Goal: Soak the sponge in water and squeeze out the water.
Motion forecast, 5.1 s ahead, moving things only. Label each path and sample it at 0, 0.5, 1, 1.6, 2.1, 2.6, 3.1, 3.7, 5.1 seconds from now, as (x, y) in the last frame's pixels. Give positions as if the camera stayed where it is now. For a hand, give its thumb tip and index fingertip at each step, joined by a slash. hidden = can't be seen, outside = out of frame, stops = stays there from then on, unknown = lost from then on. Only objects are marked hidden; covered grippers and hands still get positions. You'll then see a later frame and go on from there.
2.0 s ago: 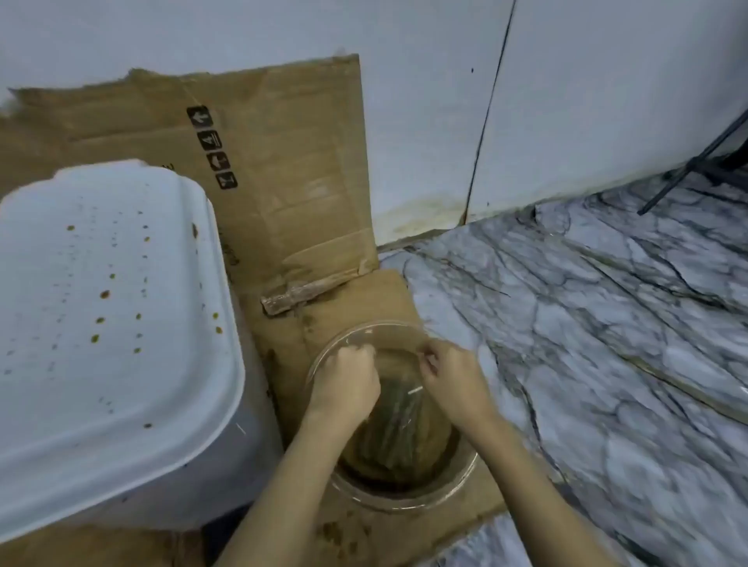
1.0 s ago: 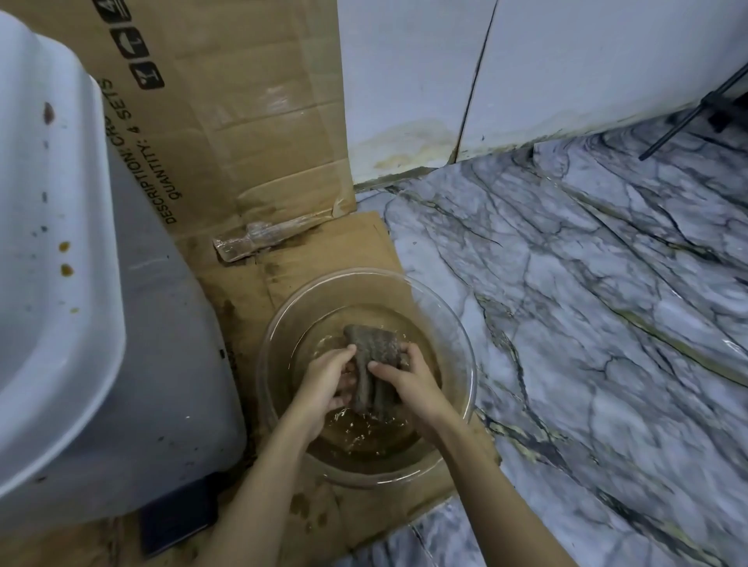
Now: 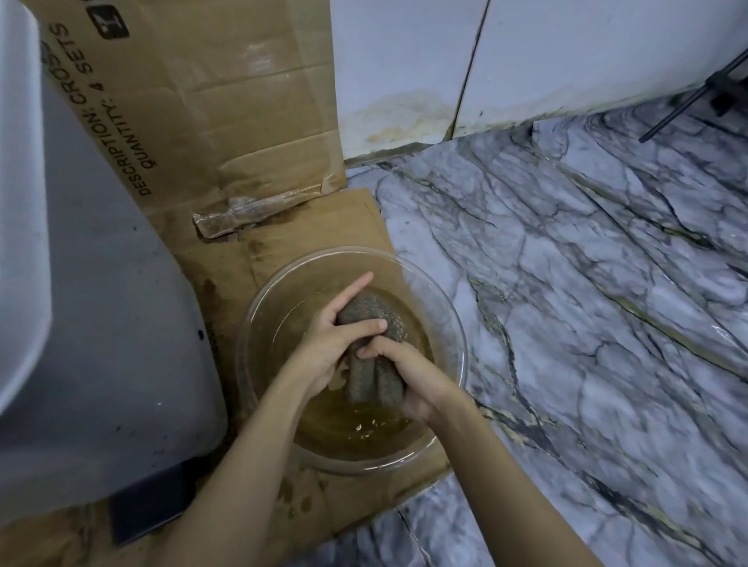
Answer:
grey-brown sponge cloth: (373, 345) (374, 353) (366, 334) (362, 320) (355, 332) (368, 329) (356, 345) (355, 358) (351, 355)
left hand: (385, 325)/(375, 274) (367, 302)/(406, 339) (378, 318)/(379, 317) (383, 270)/(390, 286) (376, 299)/(376, 312) (358, 250)/(370, 273) (354, 253)/(356, 296) (362, 293)/(357, 320) (345, 285)/(351, 311)
right hand: (355, 354)/(341, 342) (351, 352)/(346, 360) (366, 367)/(377, 338) (365, 316)/(324, 335) (348, 365)/(364, 377) (380, 309)/(329, 349) (337, 349)/(353, 367) (341, 383)/(360, 393) (335, 376)/(361, 387)

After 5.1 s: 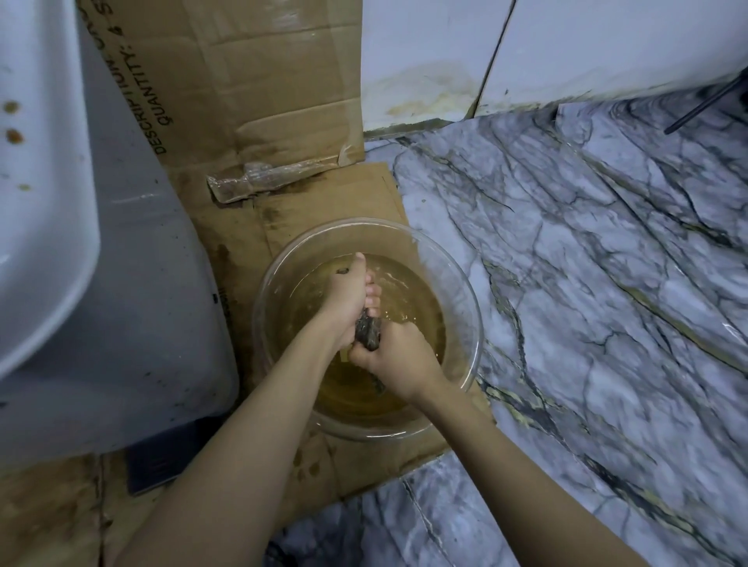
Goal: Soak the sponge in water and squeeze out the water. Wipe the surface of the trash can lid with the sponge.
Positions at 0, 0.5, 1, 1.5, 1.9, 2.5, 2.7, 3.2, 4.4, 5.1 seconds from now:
grey-brown sponge cloth: (368, 325) (392, 300) (527, 23) hidden hidden outside outside outside outside outside
left hand: (363, 256)/(369, 282) (394, 254)/(386, 273) outside unknown
right hand: (349, 346)/(376, 357) (419, 314)/(428, 307) (593, 72)/(595, 113) unknown

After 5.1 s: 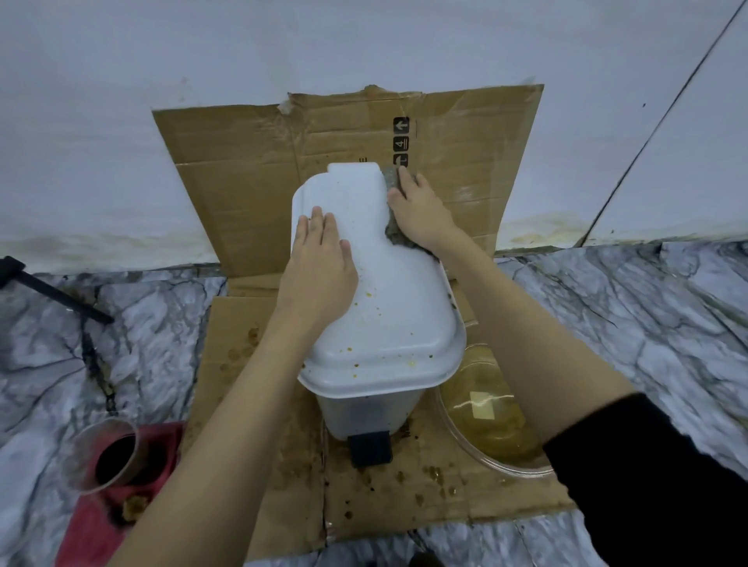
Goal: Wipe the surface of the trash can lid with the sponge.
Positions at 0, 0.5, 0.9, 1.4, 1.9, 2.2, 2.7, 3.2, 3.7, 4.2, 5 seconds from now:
grey-brown sponge cloth: (397, 210) (422, 284) (420, 265) (425, 269) (418, 248) (433, 275) (426, 239) (441, 299) (428, 232) (456, 257) (427, 238)
left hand: (342, 237)/(324, 208) (338, 238)/(321, 211) (338, 239)/(321, 211) (339, 239)/(322, 211) (340, 237)/(322, 210) (333, 239)/(308, 209) (348, 272)/(305, 240) stops
right hand: (392, 186)/(403, 166) (423, 259)/(432, 227) (424, 240)/(431, 213) (427, 245)/(448, 217) (416, 224)/(424, 204) (425, 253)/(444, 229) (426, 211)/(411, 220) (445, 271)/(432, 257) (425, 208)/(421, 201) (447, 237)/(452, 215) (429, 229)/(424, 213)

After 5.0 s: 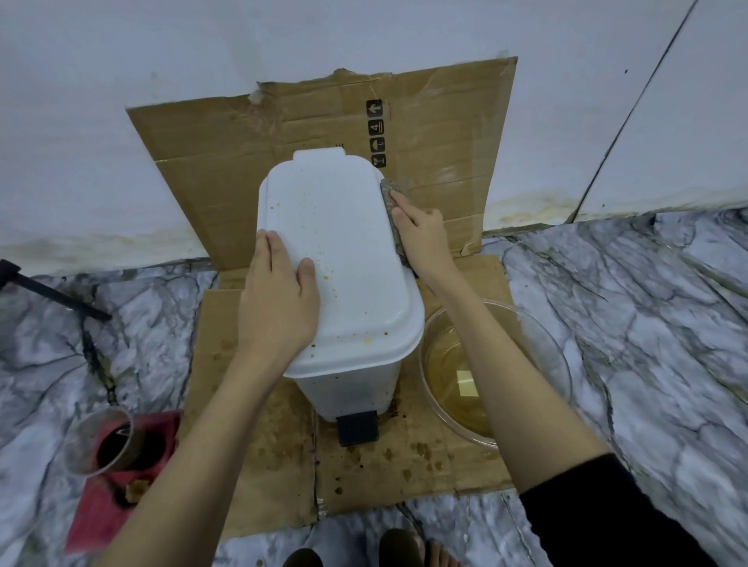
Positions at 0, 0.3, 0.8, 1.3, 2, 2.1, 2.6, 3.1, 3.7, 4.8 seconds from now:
grey-brown sponge cloth: (395, 220) (390, 211) (391, 219) (405, 261) (339, 252) (319, 264) (285, 267) (286, 198) (300, 201) (291, 239)
left hand: (307, 254)/(268, 223) (307, 254)/(268, 225) (307, 254)/(268, 223) (306, 253)/(266, 224) (282, 242)/(270, 228) (264, 232)/(287, 237) (328, 267)/(300, 226) (306, 194)/(296, 164) (326, 205)/(317, 173) (280, 209)/(265, 181)
right hand: (394, 210)/(392, 195) (395, 196)/(388, 176) (396, 199)/(388, 177) (414, 254)/(410, 228) (322, 251)/(332, 215) (297, 266)/(312, 228) (377, 239)/(385, 215) stops

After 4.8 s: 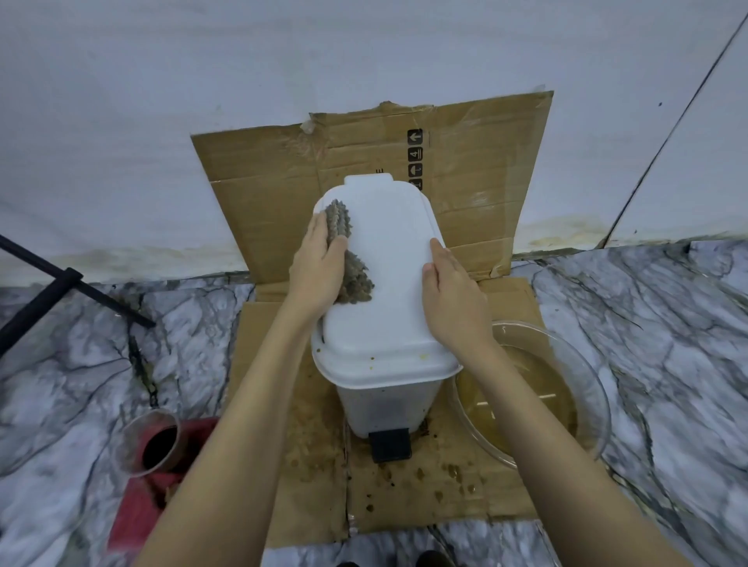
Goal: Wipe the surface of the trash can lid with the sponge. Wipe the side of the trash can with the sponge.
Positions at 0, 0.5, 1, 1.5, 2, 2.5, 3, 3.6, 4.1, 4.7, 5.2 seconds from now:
grey-brown sponge cloth: (345, 257) (351, 328) (348, 282) (360, 325) (412, 312) (390, 302) (385, 318) (414, 311) (468, 320) (440, 262) (344, 237)
white pedal trash can: (382, 306) (382, 306) (382, 306) (382, 306) (382, 306) (382, 306) (382, 306) (382, 306) (382, 306) (363, 305) (307, 307)
left hand: (338, 230)/(323, 204) (350, 324)/(325, 290) (340, 252)/(322, 225) (398, 335)/(373, 285) (421, 273)/(411, 233) (336, 294)/(325, 261) (334, 296)/(327, 263) (338, 295)/(329, 261) (335, 292)/(331, 265) (423, 237)/(396, 209) (318, 244)/(300, 213)
right hand: (428, 260)/(433, 235) (430, 259)/(433, 236) (434, 259)/(437, 235) (433, 258)/(434, 235) (451, 259)/(445, 239) (367, 342)/(366, 298) (363, 358)/(365, 290) (392, 353)/(399, 289) (457, 326)/(475, 280) (433, 262)/(428, 242) (350, 217)/(344, 212)

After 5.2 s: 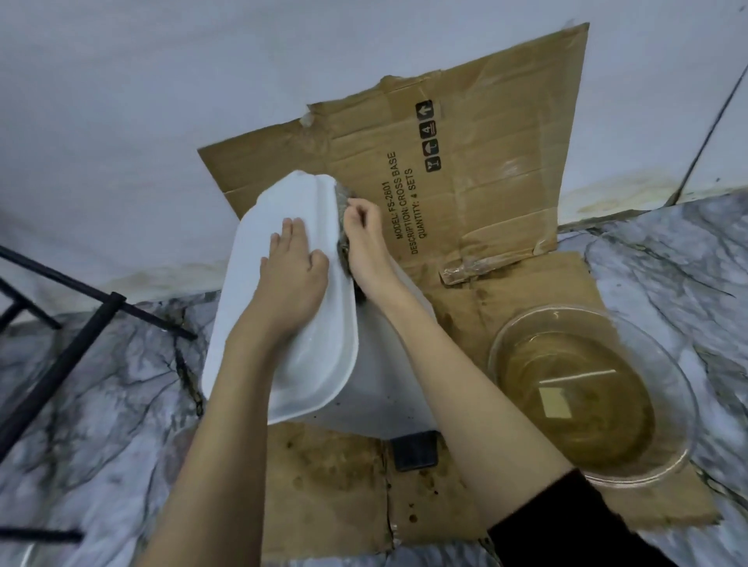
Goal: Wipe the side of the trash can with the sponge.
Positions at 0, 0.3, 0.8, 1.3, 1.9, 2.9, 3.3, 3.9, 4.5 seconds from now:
grey-brown sponge cloth: (347, 234) (347, 255) (390, 296) (318, 257) (397, 319) (433, 373) (334, 353) (442, 392) (408, 320)
white pedal trash can: (318, 313) (311, 316) (307, 320) (302, 324) (292, 332) (305, 329) (304, 326) (304, 327) (331, 310)
left hand: (314, 247)/(295, 215) (291, 251)/(275, 216) (253, 264)/(242, 235) (248, 268)/(237, 237) (231, 276)/(221, 246) (247, 270)/(235, 239) (249, 270)/(235, 239) (258, 267)/(244, 234) (350, 240)/(324, 209)
right hand: (349, 212)/(345, 207) (342, 223)/(349, 205) (390, 279)/(393, 267) (315, 248)/(320, 222) (398, 299)/(404, 290) (438, 361)/(448, 350) (323, 358)/(343, 320) (444, 374)/(453, 372) (412, 303)/(405, 281)

